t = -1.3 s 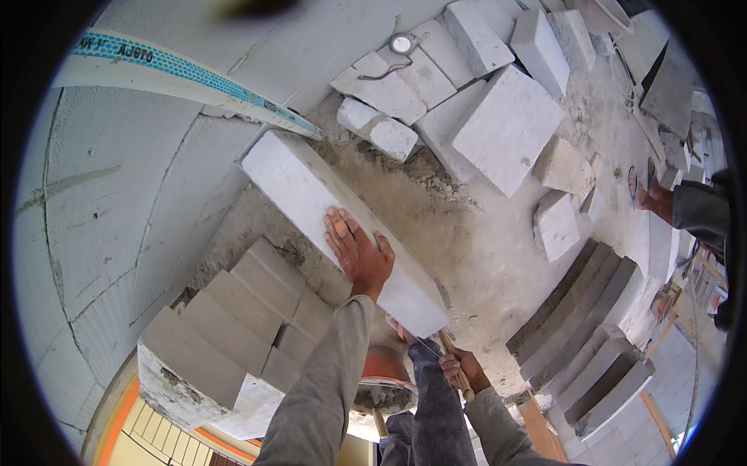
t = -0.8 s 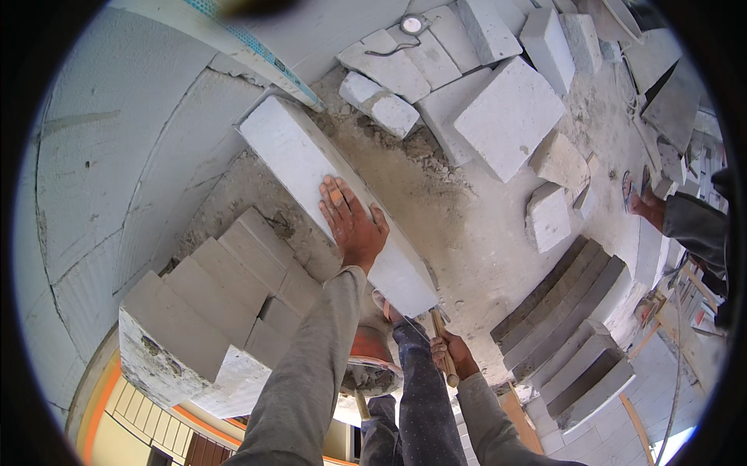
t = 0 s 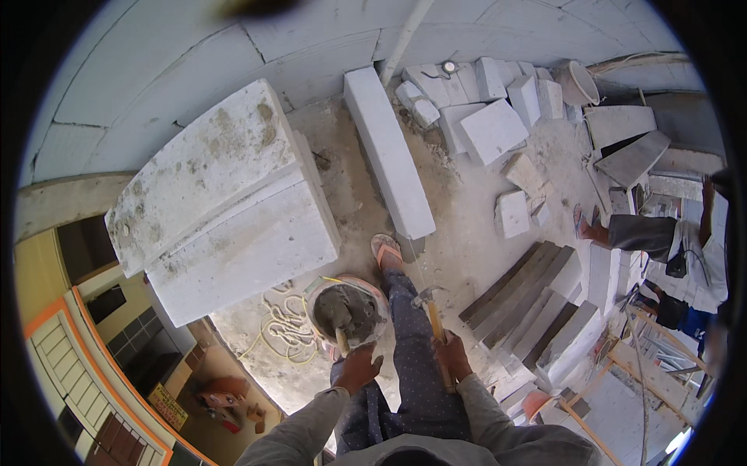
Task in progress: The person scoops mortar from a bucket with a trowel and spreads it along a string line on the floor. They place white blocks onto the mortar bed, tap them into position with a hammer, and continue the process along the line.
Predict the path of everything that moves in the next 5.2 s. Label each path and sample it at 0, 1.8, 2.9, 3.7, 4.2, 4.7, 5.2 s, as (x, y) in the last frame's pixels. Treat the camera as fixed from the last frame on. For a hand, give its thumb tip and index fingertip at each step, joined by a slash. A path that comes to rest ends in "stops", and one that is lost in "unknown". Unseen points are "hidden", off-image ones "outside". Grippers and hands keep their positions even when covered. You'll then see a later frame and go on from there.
claw hammer with wooden handle: (435, 324) (385, 383) hidden hidden hidden hidden hidden
trowel with wooden handle: (341, 333) (341, 333) (341, 333) (392, 315) (397, 323) (381, 342) (397, 340)
orange mortar bucket with yellow handle: (345, 311) (345, 311) (345, 307) (379, 331) (376, 332) (381, 333) (365, 320)
left hand: (381, 359)/(374, 342) (344, 412)/(338, 399) (304, 288)/(302, 281) (371, 322)/(371, 307) (361, 317)/(363, 303) (371, 317)/(368, 308) (325, 296)/(328, 288)
right hand: (432, 338)/(436, 338) (384, 400)/(391, 392) (354, 334)/(358, 332) (400, 322)/(405, 319) (402, 330)/(407, 325) (381, 349)/(385, 342) (401, 347)/(393, 344)

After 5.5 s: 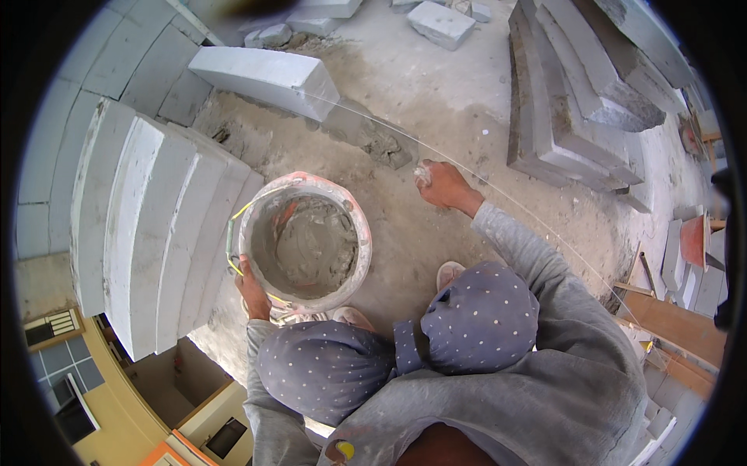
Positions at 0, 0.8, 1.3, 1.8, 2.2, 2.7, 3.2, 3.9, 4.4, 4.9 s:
trowel with wooden handle: (403, 161) (386, 162) (407, 174) (445, 207) (416, 219) (377, 263) (427, 231) (455, 213) (450, 208) (476, 225)
orange mortar bucket with yellow handle: (305, 243) (301, 249) (299, 248) (287, 241) (334, 230) (352, 224) (316, 233) (300, 248) stops
left hand: (242, 258)/(255, 258) (241, 260)/(255, 260) (240, 261)/(253, 259) (225, 243)/(238, 234) (258, 213)/(270, 212) (290, 196)/(298, 197) (245, 228)/(256, 223) (241, 255)/(254, 248) stops
right hand: (420, 180)/(423, 167) (384, 168)/(379, 178) (401, 174)/(400, 186) (443, 216)/(440, 230) (447, 246)/(448, 231) (400, 278)/(411, 280) (447, 250)/(443, 255) (456, 221)/(444, 231) (442, 213)/(442, 225) (479, 238)/(472, 250)

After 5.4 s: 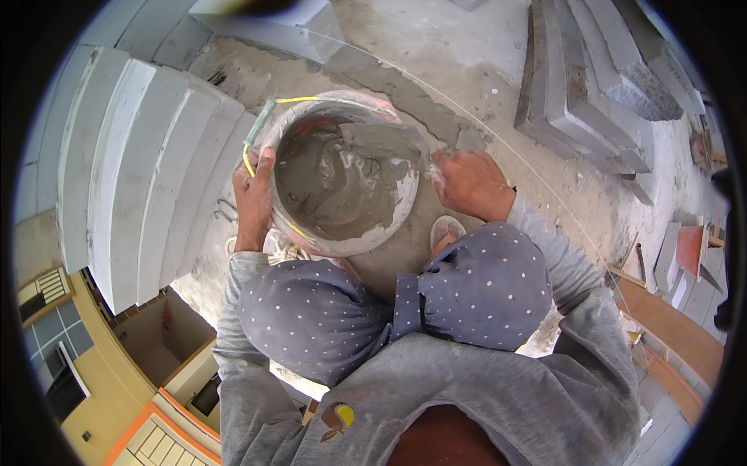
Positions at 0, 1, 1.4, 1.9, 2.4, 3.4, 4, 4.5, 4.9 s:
trowel with wooden handle: (403, 149) (388, 208) (464, 184) (510, 181) (483, 191) (522, 216) (553, 297) (564, 278) (575, 269)
orange mortar bucket with yellow handle: (342, 174) (344, 167) (305, 176) (291, 184) (287, 185) (271, 180) (264, 170) stops
left hand: (267, 152)/(275, 158) (276, 140)/(283, 142) (230, 176)/(239, 174) (228, 191)/(240, 189) (226, 192)/(239, 190) (215, 186)/(219, 193) (220, 175)/(224, 181) (229, 164)/(232, 169) (234, 159)/(236, 164)
right hand: (438, 181)/(443, 167) (415, 226)/(421, 225) (489, 220)/(489, 213) (514, 217)/(521, 208) (474, 211)/(481, 215) (526, 228)/(509, 232) (551, 289)/(541, 281) (566, 278)/(555, 272) (581, 273)/(572, 264)

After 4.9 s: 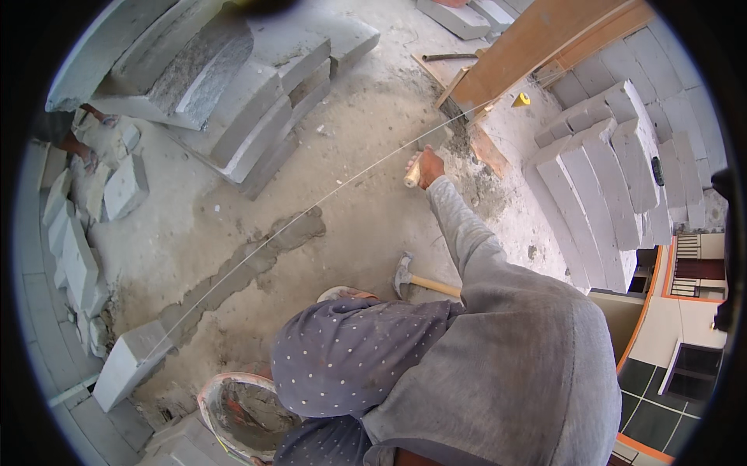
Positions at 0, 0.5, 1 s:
trowel with wooden handle: (425, 151) (452, 181) (459, 162)
right hand: (431, 146)/(418, 153) (446, 188)/(439, 197) (450, 166)/(445, 168)

